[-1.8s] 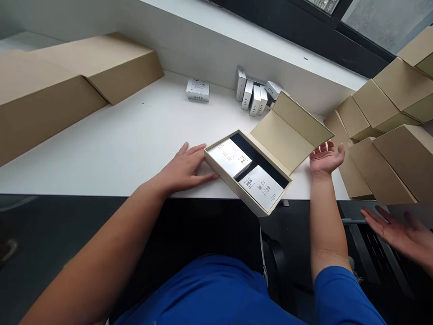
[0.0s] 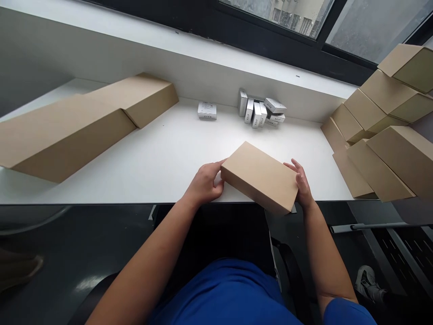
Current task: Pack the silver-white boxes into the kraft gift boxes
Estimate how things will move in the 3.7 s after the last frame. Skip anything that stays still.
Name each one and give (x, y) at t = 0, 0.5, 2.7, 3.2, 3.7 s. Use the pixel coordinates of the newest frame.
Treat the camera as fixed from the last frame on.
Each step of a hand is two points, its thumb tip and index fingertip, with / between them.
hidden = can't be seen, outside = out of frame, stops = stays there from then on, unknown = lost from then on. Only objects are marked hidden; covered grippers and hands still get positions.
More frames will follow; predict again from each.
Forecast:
kraft gift box with hinged lid: (260, 176) (251, 170) (239, 164) (145, 155) (101, 81)
left hand: (221, 182)/(229, 162) (227, 181)/(218, 155) (219, 188)/(198, 150) (107, 193)/(49, 181) (113, 106)/(52, 80)
right hand: (297, 172)/(291, 160) (279, 160)/(272, 155) (276, 132)/(257, 135) unknown

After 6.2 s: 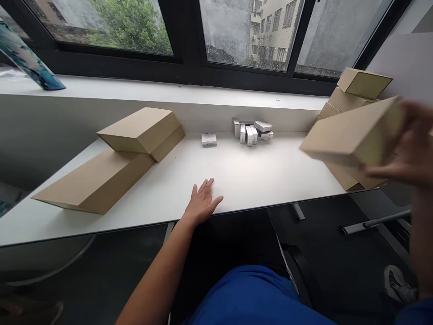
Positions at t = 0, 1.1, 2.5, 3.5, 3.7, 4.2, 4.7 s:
kraft gift box with hinged lid: (352, 135) (233, 186) (240, 166) (235, 181) (236, 182) (236, 190) (235, 185)
left hand: (220, 196)/(214, 180) (212, 188)/(203, 192) (215, 187)/(223, 172) (188, 155)/(178, 147) (199, 157)/(186, 145) (216, 146)/(208, 136) (213, 142)/(201, 143)
right hand: (336, 177)/(357, 119) (262, 216)/(263, 177) (248, 161)/(248, 153) (303, 160)/(288, 155) (300, 159)/(288, 158) (278, 155)/(278, 154) (276, 154)/(278, 153)

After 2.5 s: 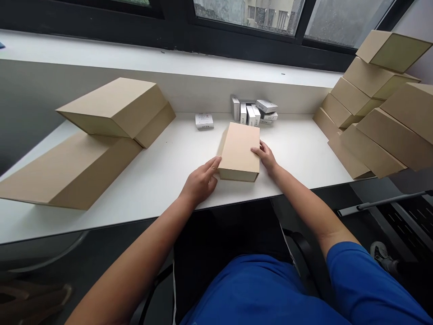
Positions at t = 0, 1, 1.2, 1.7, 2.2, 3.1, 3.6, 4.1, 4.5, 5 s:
kraft gift box with hinged lid: (239, 152) (234, 168) (236, 169) (237, 178) (235, 173) (232, 168) (233, 166) (225, 165) stops
small silver-white box: (204, 121) (204, 121) (204, 121) (203, 120) (200, 120) (183, 119) (170, 117) (173, 123) (180, 121) (177, 122)
small silver-white box: (235, 107) (235, 107) (235, 107) (235, 107) (235, 107) (235, 107) (235, 107) (235, 107) (235, 105) (211, 103)
left hand: (214, 176)/(223, 159) (180, 140)/(167, 130) (193, 142)/(177, 128) (212, 129)/(202, 116) (209, 125)/(195, 125) unknown
right hand: (251, 147)/(250, 138) (311, 146)/(293, 141) (308, 144)/(294, 143) (284, 140)/(283, 138) (282, 139)/(283, 138) (279, 141)/(282, 139) (280, 141)/(284, 140) (265, 125)/(270, 116) (228, 100)/(239, 103) (220, 107)/(220, 107)

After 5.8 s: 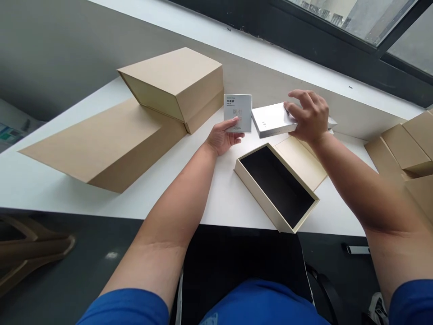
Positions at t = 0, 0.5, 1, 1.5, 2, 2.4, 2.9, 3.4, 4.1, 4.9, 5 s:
kraft gift box with hinged lid: (281, 181) (281, 181) (281, 181) (281, 181) (281, 181) (281, 181) (294, 186) (303, 192) stops
small silver-white box: (237, 113) (227, 117) (230, 104) (228, 118) (270, 148) (276, 189) (294, 200) (304, 210) (303, 206) stops
small silver-white box: (273, 119) (234, 112) (232, 122) (240, 118) (274, 141) (283, 183) (303, 200) (313, 209) (323, 209) stops
left hand: (241, 118)/(243, 119) (221, 100)/(248, 109) (205, 96)/(246, 111) (235, 107)/(251, 114) unknown
right hand: (281, 117)/(281, 109) (242, 129)/(243, 126) unknown

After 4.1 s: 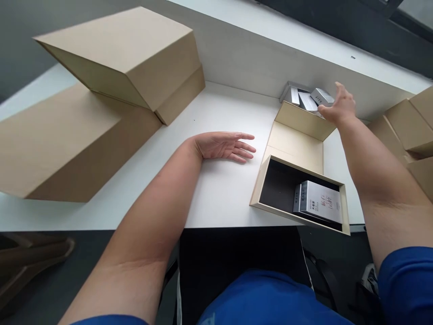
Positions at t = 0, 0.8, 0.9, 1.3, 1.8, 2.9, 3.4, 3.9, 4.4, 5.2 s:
pair of small silver-white boxes: (323, 98) (330, 95) (331, 95) (380, 109) (379, 149) (391, 155) (394, 156) (402, 166) hidden hidden
left hand: (239, 135)/(254, 140) (238, 129)/(253, 139) (238, 128)/(253, 139) (238, 126)/(253, 138) (231, 119)/(244, 129) (226, 129)/(230, 128) (214, 120)/(225, 127) (205, 114)/(223, 128) (326, 231)/(324, 163) (416, 303)/(399, 183)

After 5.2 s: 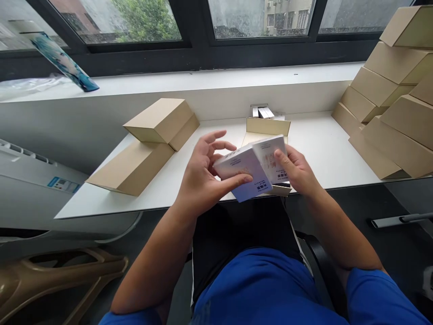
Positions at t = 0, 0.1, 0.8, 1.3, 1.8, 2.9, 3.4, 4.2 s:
kraft gift box with hinged lid: (265, 144) (265, 144) (265, 144) (265, 144) (265, 144) (265, 144) (264, 159) (246, 170)
small silver-white box: (275, 175) (275, 175) (275, 175) (275, 175) (275, 175) (275, 175) (270, 184) (262, 200)
pair of small silver-white boxes: (253, 169) (248, 172) (267, 128) (244, 166) (247, 162) (251, 171) (250, 172) (234, 193)
left hand: (251, 180)/(229, 133) (252, 172)/(224, 127) (226, 163)/(219, 149) (225, 171)/(226, 163) (249, 164)/(244, 143) (246, 180)/(256, 166) (245, 180)/(253, 161) (241, 192)/(235, 193)
right hand: (273, 150)/(266, 159) (266, 155)/(256, 164) (269, 133)/(269, 130) (244, 154)/(249, 159) (248, 146)/(249, 147) (256, 169)/(256, 146) (250, 174)/(253, 156) (232, 192)/(238, 187)

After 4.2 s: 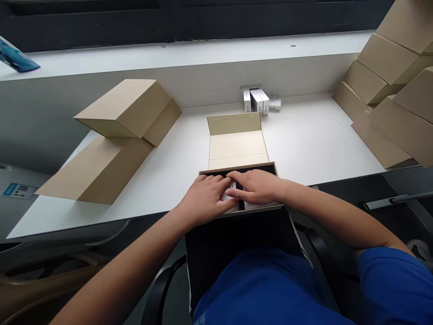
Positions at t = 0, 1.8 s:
kraft gift box with hinged lid: (238, 179) (222, 192)
small silver-white box: (259, 200) (235, 212)
pair of small silver-white boxes: (227, 195) (202, 209)
left hand: (235, 194)/(228, 194) (215, 200)/(217, 198)
right hand: (224, 195)/(231, 186) (246, 132)/(254, 120)

